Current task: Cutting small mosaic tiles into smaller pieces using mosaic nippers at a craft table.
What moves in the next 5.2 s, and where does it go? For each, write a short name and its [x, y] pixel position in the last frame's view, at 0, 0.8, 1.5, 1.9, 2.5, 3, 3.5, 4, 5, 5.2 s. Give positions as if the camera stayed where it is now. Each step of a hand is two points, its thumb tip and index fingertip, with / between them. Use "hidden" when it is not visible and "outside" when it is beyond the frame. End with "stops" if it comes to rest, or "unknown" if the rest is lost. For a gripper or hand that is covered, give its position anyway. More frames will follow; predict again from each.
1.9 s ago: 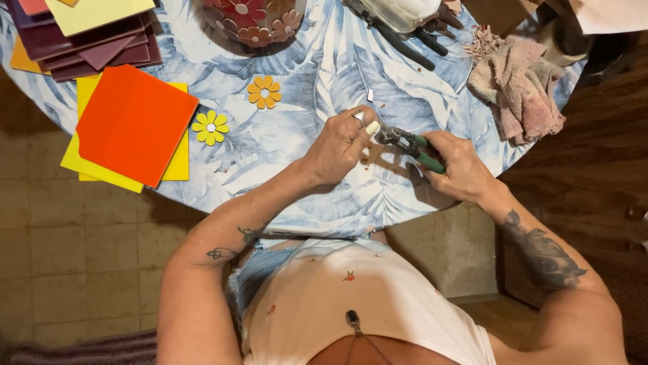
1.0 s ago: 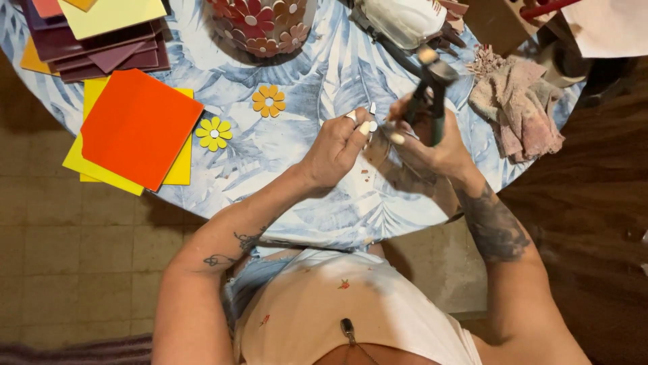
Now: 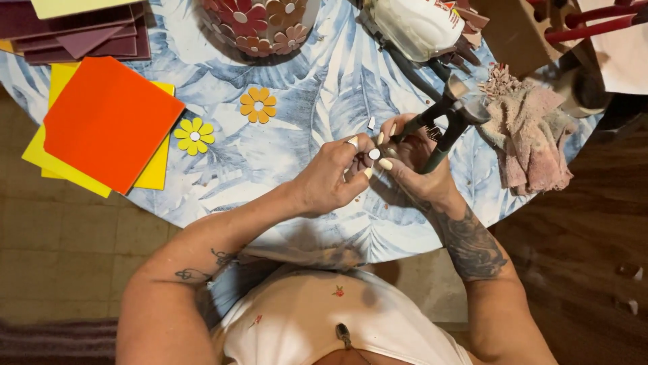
green-handled mosaic nippers: [448, 117] [427, 133] [404, 160] [401, 162] [405, 163] [404, 167] [405, 172] stops
small round white tile piece: [374, 154] [375, 149] [372, 148] [371, 151] [375, 149] [373, 154] [374, 161] [374, 168] [377, 165] [379, 165]
left hand: [364, 172]/[371, 164] [367, 146]/[367, 165] [364, 143]/[365, 157] [364, 146]/[367, 157] [367, 146]/[367, 161] [365, 149]/[367, 165] [371, 153]/[373, 169] [371, 162]/[372, 174] [377, 161]/[371, 179] [378, 159]/[371, 180]
right hand: [382, 163]/[394, 133] [379, 161]/[386, 136] [430, 180]/[425, 152] [425, 177]/[421, 153] [425, 180]/[420, 162] [425, 185]/[419, 166] [426, 189]/[419, 169] [426, 192]/[421, 173] [422, 196]/[431, 193] [420, 193]/[424, 183]

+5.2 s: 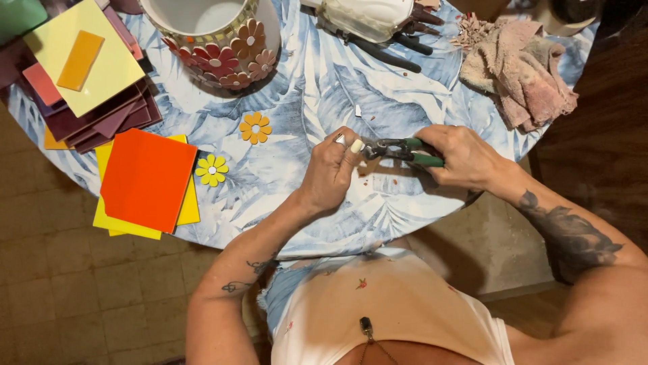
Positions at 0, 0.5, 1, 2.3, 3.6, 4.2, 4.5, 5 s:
green-handled mosaic nippers: [399, 150] [402, 151] [402, 151] [409, 153] [454, 110] [434, 121] [431, 126] [459, 133]
small round white tile piece: [361, 146] [364, 151] [361, 152] [361, 155] [356, 147] [367, 144] [372, 150] [300, 131]
left hand: [357, 141]/[360, 161] [357, 144]/[360, 162] [354, 145]/[356, 163] [355, 147]/[361, 165] [345, 146]/[359, 149] [352, 168]/[367, 154] [352, 181]/[377, 157] [289, 188]/[293, 158]
right hand: [420, 161]/[421, 150] [429, 166]/[415, 144] [426, 162]/[429, 156] [429, 164]/[433, 159] [368, 160]/[378, 133] [417, 145]/[446, 111] [418, 143]/[434, 114] [312, 140]/[301, 135]

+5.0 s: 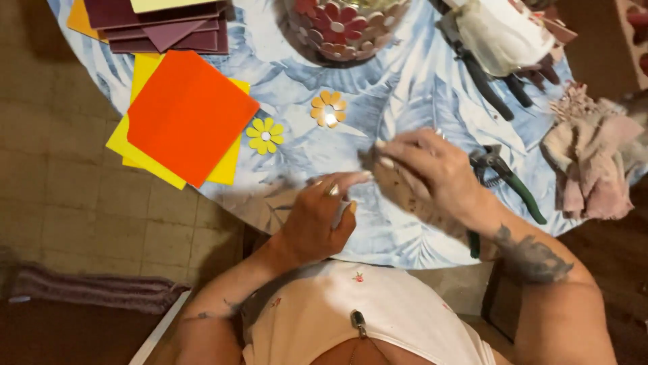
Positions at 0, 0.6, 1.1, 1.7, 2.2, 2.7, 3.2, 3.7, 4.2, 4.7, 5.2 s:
small round white tile piece: [381, 145] [350, 116] [330, 113] [306, 111] [304, 110] [301, 109] [301, 110] [302, 109] [302, 108] [308, 109] [308, 109]
left hand: [353, 205]/[370, 176] [323, 208]/[329, 180] [314, 211]/[322, 183] [309, 211]/[317, 185] [308, 214]/[317, 185] [305, 212]/[315, 184] [306, 212]/[314, 185] [305, 210]/[314, 185] [304, 211]/[315, 186] [305, 212]/[316, 187] [326, 215]/[331, 196]
right hand: [391, 159]/[381, 149] [355, 125]/[357, 101] [328, 114]/[327, 103] [304, 112]/[306, 103] [306, 111]/[305, 104] [301, 109]/[297, 109] [303, 108]/[299, 108] [303, 108]/[301, 109] [302, 107]/[301, 108] [332, 109]/[331, 106] [479, 160]/[481, 155]

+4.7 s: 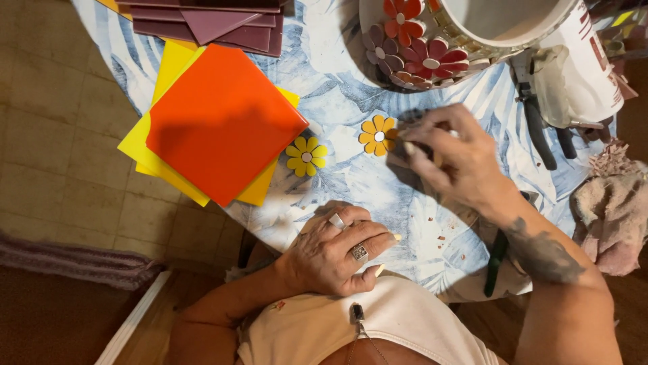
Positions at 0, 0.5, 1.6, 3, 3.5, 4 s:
green-handled mosaic nippers: [511, 223] [511, 223] [511, 223] outside outside outside
pink stained rag: [615, 215] [615, 215] outside [441, 338] [442, 222] [563, 246]
left hand: [378, 265]/[395, 240] [389, 265]/[405, 251] [430, 320]/[464, 323] [638, 317]/[639, 289] outside outside
right hand: [411, 145]/[410, 140] [539, 232]/[543, 227] [595, 186]/[614, 187] [434, 354]/[414, 347] [429, 212]/[427, 196] [566, 247]/[566, 250]

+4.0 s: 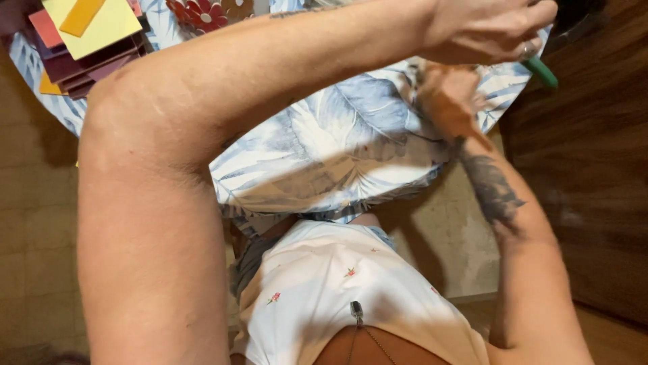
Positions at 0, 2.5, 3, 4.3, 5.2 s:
green-handled mosaic nippers: [535, 63] [400, 56] stops
pink stained rag: [423, 86] [474, 61] stops
orange tile paired with a yellow tile: [117, 120] [117, 120] [114, 132] [6, 51] [32, 12]
left hand: [494, 33]/[515, 20] [233, 158]/[238, 159] [115, 173]/[131, 181] [15, 82]/[34, 99] outside/[15, 29]
right hand: [418, 82]/[420, 84] [215, 116]/[189, 95] [146, 103]/[140, 91] [114, 24]/[119, 26] [151, 46]/[167, 64]

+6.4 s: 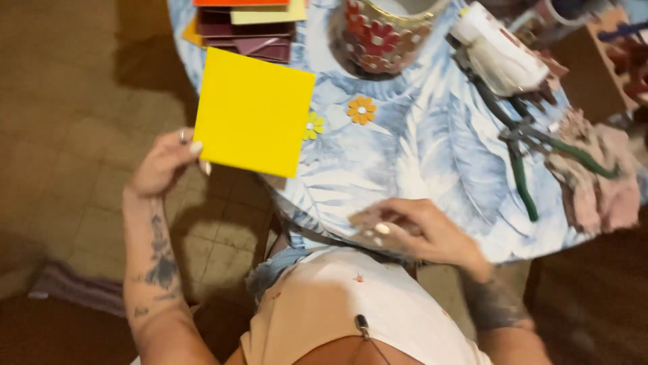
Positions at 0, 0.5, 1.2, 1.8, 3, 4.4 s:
yellow square tile: [254, 113] [436, 181] [431, 193] [438, 191] [438, 172] [438, 172]
left hand: [204, 147]/[214, 141] [406, 269]/[390, 270] [441, 214]/[438, 164] [431, 223]/[445, 189] [398, 210]/[399, 165] [382, 212]/[408, 215]
right hand: [380, 220]/[368, 206] [495, 185]/[484, 174] [503, 195]/[505, 178] [478, 226]/[481, 211] [509, 94]/[530, 76] [488, 222]/[495, 207]

